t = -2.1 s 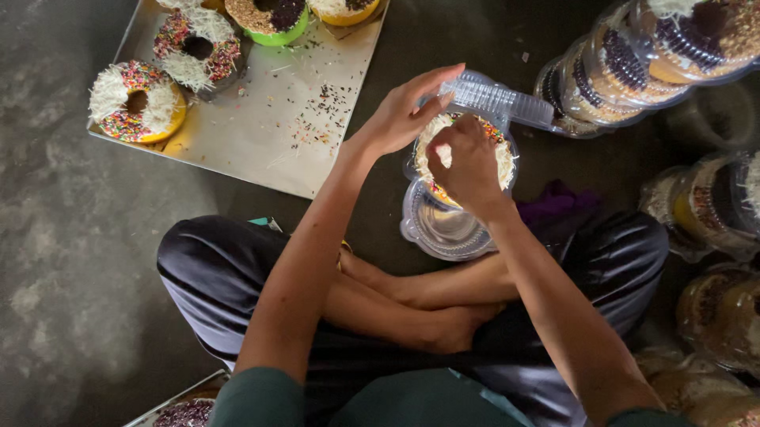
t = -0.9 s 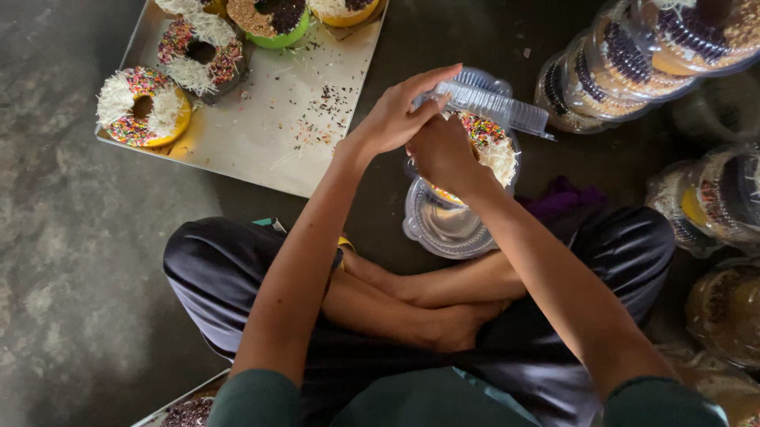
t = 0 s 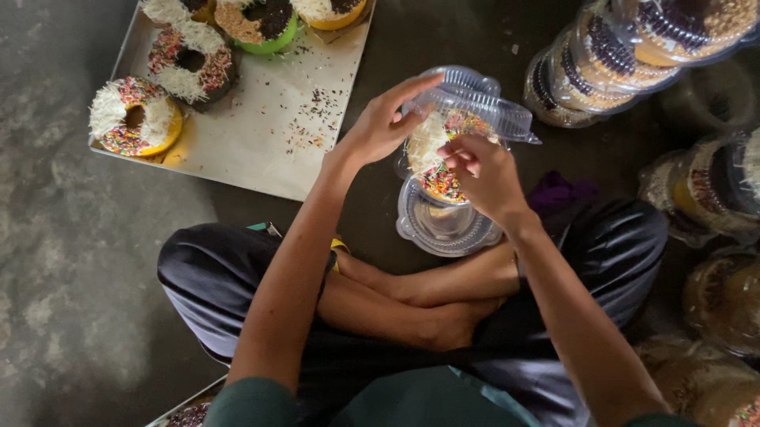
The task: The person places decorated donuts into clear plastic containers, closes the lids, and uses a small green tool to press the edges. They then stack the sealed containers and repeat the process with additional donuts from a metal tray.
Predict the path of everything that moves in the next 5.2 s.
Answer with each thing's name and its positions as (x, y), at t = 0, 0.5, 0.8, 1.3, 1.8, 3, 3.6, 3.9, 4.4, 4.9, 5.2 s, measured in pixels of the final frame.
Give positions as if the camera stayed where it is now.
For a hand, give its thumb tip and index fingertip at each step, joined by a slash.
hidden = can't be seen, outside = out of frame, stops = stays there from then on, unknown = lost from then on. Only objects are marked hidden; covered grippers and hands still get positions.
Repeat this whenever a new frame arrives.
clear container with sprinkle and cheese donut: (455, 151) (458, 156) (457, 155) (455, 151) (453, 149) (266, 95) (250, 79) (279, 90) (454, 118) (471, 143) (472, 159)
small green stapler: (262, 228) (262, 228) (262, 228) (262, 228) (262, 228) hidden (300, 194) (528, 157) (653, 300) (602, 342) (594, 332)
left hand: (427, 114)/(439, 74) (388, 167)/(424, 126) (394, 155)/(396, 151) (400, 157)/(401, 164) (401, 157)/(400, 163) (214, 113)/(247, 105) (182, 105)/(221, 86) (219, 115)/(247, 89) (401, 129)/(420, 110) (428, 155)/(434, 137) (434, 169)/(438, 153)
right hand: (453, 161)/(444, 151) (514, 168)/(526, 154) (504, 183)/(526, 167) (495, 185)/(488, 183) (491, 182)/(492, 180) (260, 210)/(258, 205) (299, 170)/(298, 165) (520, 152)/(515, 141) (657, 297)/(706, 289) (579, 347)/(592, 298) (579, 330)/(591, 316)

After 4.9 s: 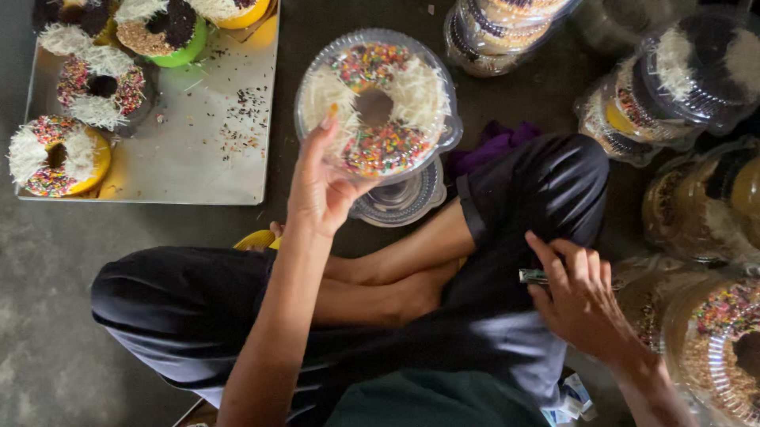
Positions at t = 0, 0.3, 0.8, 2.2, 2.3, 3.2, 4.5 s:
clear container with sprinkle and cheese donut: (374, 107) (382, 124) (380, 147) (380, 155) (382, 156) (377, 148) (385, 126)
small green stapler: (546, 276) (534, 269) (489, 179) (474, 182) (470, 181) (482, 165) (453, 205)
left hand: (327, 126)/(342, 110) (341, 140)/(353, 126) (351, 169)/(349, 148) (364, 183)/(345, 156) (367, 185)/(345, 158) (346, 166)/(363, 153) (396, 155)/(350, 144)
right hand: (532, 288)/(533, 237) (525, 270)/(533, 254) (475, 185)/(482, 167) (472, 166)/(466, 186) (468, 165)/(462, 179) (474, 168)/(466, 156) (457, 179)/(440, 188)

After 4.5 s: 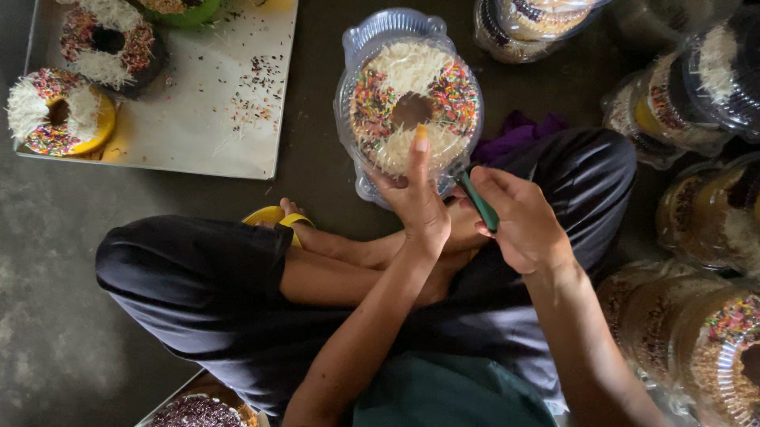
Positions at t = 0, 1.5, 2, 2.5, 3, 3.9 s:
clear container with sprinkle and cheese donut: (411, 111) (268, 107) (307, 113) (339, 73) (273, 108) (265, 97)
small green stapler: (476, 198) (430, 102) (621, 93) (580, 150) (556, 183) (478, 124)
stack of open empty plastic containers: (395, 30) (387, 76) (378, 3) stops
purple cloth: (518, 136) (518, 136) (518, 136) (518, 136) (566, 179) (501, 119)
left hand: (421, 143)/(372, 128) (256, 145)/(264, 127) (282, 144)/(298, 125) (307, 101)/(317, 74) (241, 141)/(250, 106) (227, 133)/(242, 101)
right hand: (481, 172)/(461, 180) (424, 115)/(444, 105) (587, 94)/(593, 81) (574, 196)/(600, 180) (518, 184)/(566, 168) (459, 131)/(480, 110)

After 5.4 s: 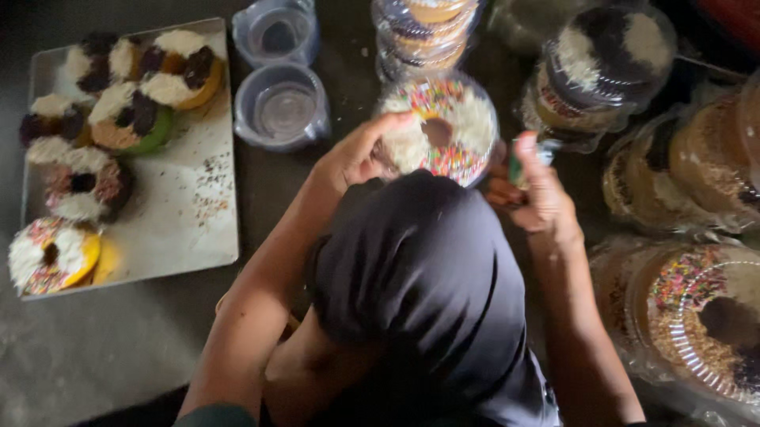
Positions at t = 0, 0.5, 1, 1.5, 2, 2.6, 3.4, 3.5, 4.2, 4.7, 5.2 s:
clear container with sprinkle and cheese donut: (438, 130) (511, 179) (596, 197) (381, 96) stops
small green stapler: (528, 160) (523, 252) (535, 259) (526, 261) (580, 212) (539, 178) (627, 87) (636, 90) (531, 160) (483, 171) (476, 157)
purple cloth: hidden hidden hidden (350, 175) (302, 210) (278, 200) stops
clear container with chocolate and cheese donut: (610, 51) (610, 51) (610, 51) (610, 51) (610, 51) (610, 51) (583, 55) (591, 48) (441, 117) (392, 128) (390, 131)
left hand: (405, 116)/(422, 124) (452, 155)/(468, 164) (423, 219)/(426, 204) (335, 181)/(340, 169) (295, 176)/(288, 170) (504, 74)/(484, 77) (553, 8)/(530, 13) (556, 7)/(539, 5) (391, 102)/(406, 96) (333, 125)/(344, 111) (334, 131)/(335, 107)
right hand: (529, 143)/(499, 149) (531, 213)/(513, 213) (565, 226)/(549, 232) (534, 238)/(507, 236) (559, 203)/(547, 212) (504, 180)/(567, 159) (603, 57)/(605, 77) (607, 59)/(607, 79) (535, 141)/(516, 128) (456, 187)/(460, 163) (453, 169)/(453, 151)

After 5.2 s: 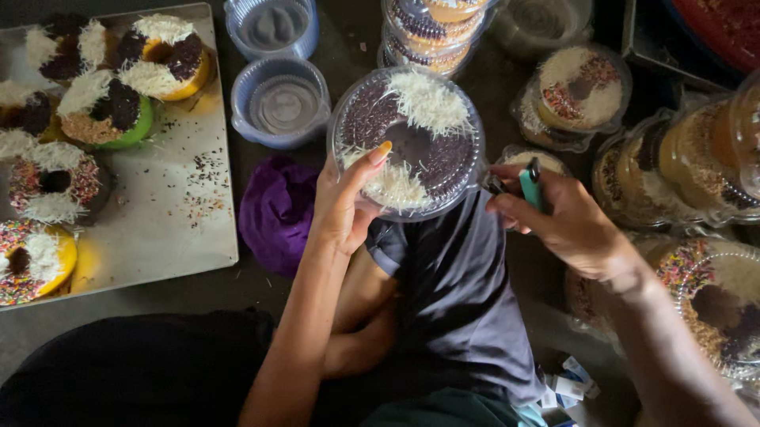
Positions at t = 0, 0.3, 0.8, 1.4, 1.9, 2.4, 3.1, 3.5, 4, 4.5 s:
small green stapler: (522, 186) (519, 187) (514, 185) (513, 197) (524, 189) (515, 207) (503, 208) (502, 207) (490, 221) (487, 227)
clear container with chocolate and cheese donut: (406, 142) (404, 143) (405, 147) (411, 142) (418, 145) (418, 115) (424, 113) (426, 117) stops
left hand: (378, 157)/(370, 126) (377, 158)/(367, 129) (379, 161)/(369, 132) (393, 163)/(374, 137) (371, 197)/(381, 140) (407, 150)/(384, 132) (451, 161)/(384, 136) (455, 169)/(388, 151) (453, 173)/(382, 157) (455, 173)/(387, 149)
right hand: (501, 199)/(494, 176) (495, 192)/(501, 175) (489, 194)/(505, 179) (500, 177)/(485, 190) (511, 169)/(496, 183) (489, 220)/(494, 197) (481, 207)/(508, 206) (482, 207)/(508, 199) (499, 193)/(473, 195) (491, 196)/(468, 211)

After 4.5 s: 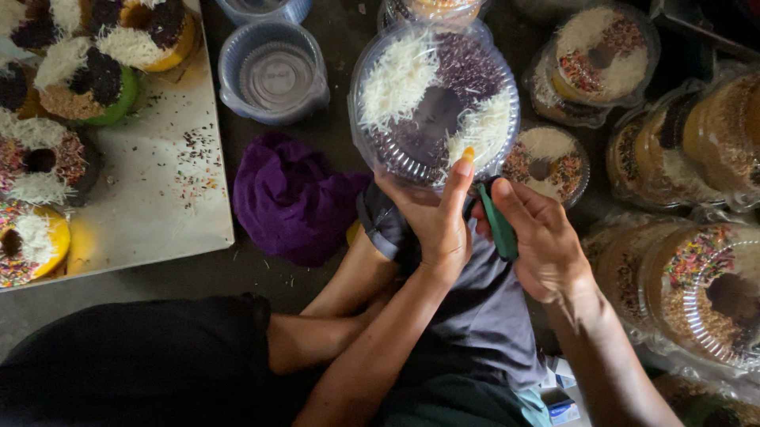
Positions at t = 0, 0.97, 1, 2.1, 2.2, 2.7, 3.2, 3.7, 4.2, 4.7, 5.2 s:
small green stapler: (498, 219) (560, 262) (556, 261) (550, 277) (551, 282) (558, 331) (576, 341) (685, 204) (643, 164) (645, 159) (626, 156)
clear container with chocolate and cheese donut: (436, 104) (559, 182) (557, 180) (562, 194) (562, 199) (555, 206) stops
clear container with sprinkle and cheese donut: (602, 55) (602, 55) (602, 55) (602, 55) (602, 55) (608, 67) (595, 73) (608, 63) (572, 72) (561, 79) (549, 92)
left hand: (466, 163)/(391, 135) (570, 143)/(550, 145) (569, 145)/(547, 147) (567, 166)/(510, 142) (568, 117)/(522, 123) (574, 69)/(531, 66) (569, 71)/(541, 75) (538, 73)/(541, 74) (499, 96)/(490, 73) (502, 106)/(487, 76) (499, 115)/(478, 94)
right hand: (503, 187)/(477, 202) (576, 226)/(562, 220) (572, 225)/(558, 219) (570, 244)/(554, 242) (570, 251)/(556, 245) (557, 305)/(556, 294) (553, 332)/(580, 318) (664, 192)/(688, 187) (614, 164)/(632, 146) (617, 166)/(635, 146) (611, 167)/(635, 145)

